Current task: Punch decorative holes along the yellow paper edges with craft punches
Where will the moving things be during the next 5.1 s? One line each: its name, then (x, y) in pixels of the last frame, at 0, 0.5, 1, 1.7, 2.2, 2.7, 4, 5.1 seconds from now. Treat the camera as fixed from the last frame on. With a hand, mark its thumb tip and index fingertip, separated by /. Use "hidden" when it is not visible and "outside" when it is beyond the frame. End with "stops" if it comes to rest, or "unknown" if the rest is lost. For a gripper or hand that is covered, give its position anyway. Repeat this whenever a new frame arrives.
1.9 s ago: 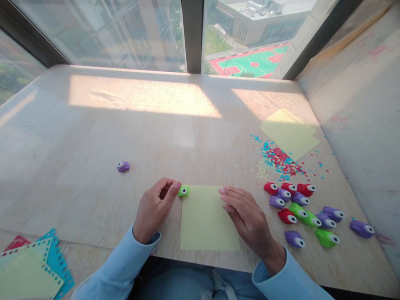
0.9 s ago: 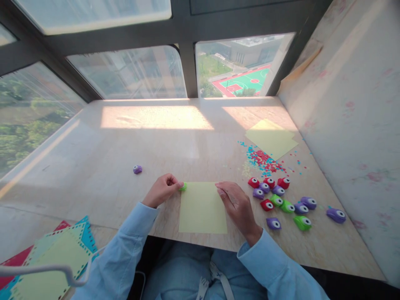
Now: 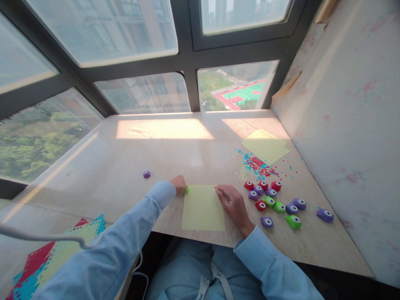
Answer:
green craft punch: (186, 190) (184, 190) (166, 186) (151, 185) stops
left hand: (184, 190)/(184, 189) (184, 188)/(182, 187) (166, 183)/(167, 186) (150, 187)/(152, 183) (163, 188)/(164, 183) (165, 187)/(169, 188) (249, 165)/(248, 163) (199, 189)/(198, 193)
right hand: (218, 190)/(214, 190) (217, 194)/(212, 194) (216, 194)/(212, 194) (216, 194)/(213, 194) (216, 195)/(213, 194) (221, 192)/(218, 191) (223, 192)/(218, 192) (231, 188)/(227, 189)

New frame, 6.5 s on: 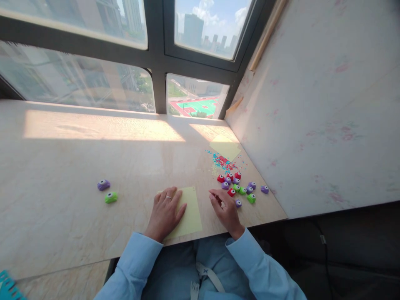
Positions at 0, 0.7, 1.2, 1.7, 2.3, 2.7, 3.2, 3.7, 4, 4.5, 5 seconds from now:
red craft punch: (231, 193) (231, 193) (231, 192) (219, 195) (213, 194) (202, 189) (200, 189) (199, 189) (200, 189) (198, 190) (195, 192)
right hand: (212, 196)/(208, 192) (234, 195)/(232, 190) (235, 195)/(233, 191) (220, 195)/(220, 195) (214, 196)/(210, 193) (204, 192)/(198, 187) (202, 190)/(197, 185) (201, 191)/(197, 186) (202, 190)/(197, 186) (199, 192)/(196, 186) (196, 193)/(193, 188)

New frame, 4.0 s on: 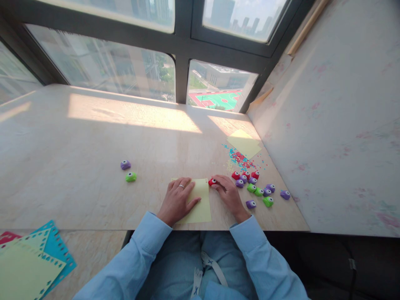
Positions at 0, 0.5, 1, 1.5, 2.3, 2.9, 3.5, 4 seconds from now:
right hand: (215, 184)/(210, 179) (212, 185)/(209, 178) (208, 186)/(206, 180) (211, 188)/(208, 183) (211, 187)/(207, 182) (211, 188)/(207, 182) (214, 181)/(214, 182) (206, 181)/(210, 184)

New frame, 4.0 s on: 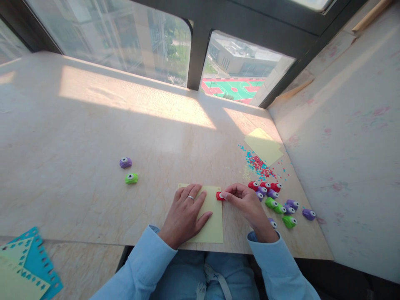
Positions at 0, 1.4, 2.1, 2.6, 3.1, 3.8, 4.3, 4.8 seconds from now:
red craft punch: (221, 196) (222, 196) (243, 196) (235, 192) (248, 206) (241, 205) (234, 217) (233, 241)
left hand: (210, 212)/(207, 195) (209, 212)/(206, 197) (209, 211)/(207, 196) (209, 212)/(207, 197) (209, 211)/(207, 197) (206, 208)/(208, 195) (227, 233)/(228, 215) (243, 263)/(235, 229)
right hand: (221, 193)/(224, 195) (220, 198)/(222, 188) (247, 197)/(244, 191) (240, 190)/(234, 187) (255, 206)/(248, 202) (245, 208)/(242, 199) (240, 221)/(235, 208) (242, 246)/(235, 227)

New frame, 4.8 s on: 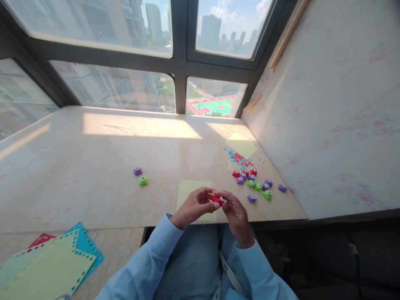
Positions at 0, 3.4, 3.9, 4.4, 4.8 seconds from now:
red craft punch: (217, 200) (173, 184) stops
left hand: (221, 205)/(218, 195) (173, 187)/(176, 181) (174, 187)/(176, 182) (176, 187)/(176, 177) (207, 214)/(207, 195)

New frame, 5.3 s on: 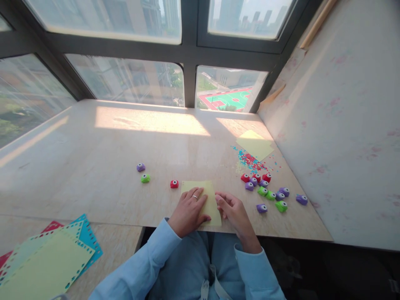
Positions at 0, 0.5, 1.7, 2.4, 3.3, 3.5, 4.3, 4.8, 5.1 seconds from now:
left hand: (209, 219)/(208, 199) (174, 185)/(174, 177) (173, 187)/(180, 182) (172, 188)/(180, 182) (173, 188)/(180, 182) (177, 189)/(182, 182) (180, 190)/(182, 187) (182, 186)/(182, 183) (182, 186)/(183, 185)
right hand: (216, 196)/(213, 193) (217, 189)/(213, 192) (218, 186)/(214, 189) (217, 186)/(214, 190) (216, 186)/(214, 191) (215, 185)/(212, 189) (206, 196)/(201, 191) stops

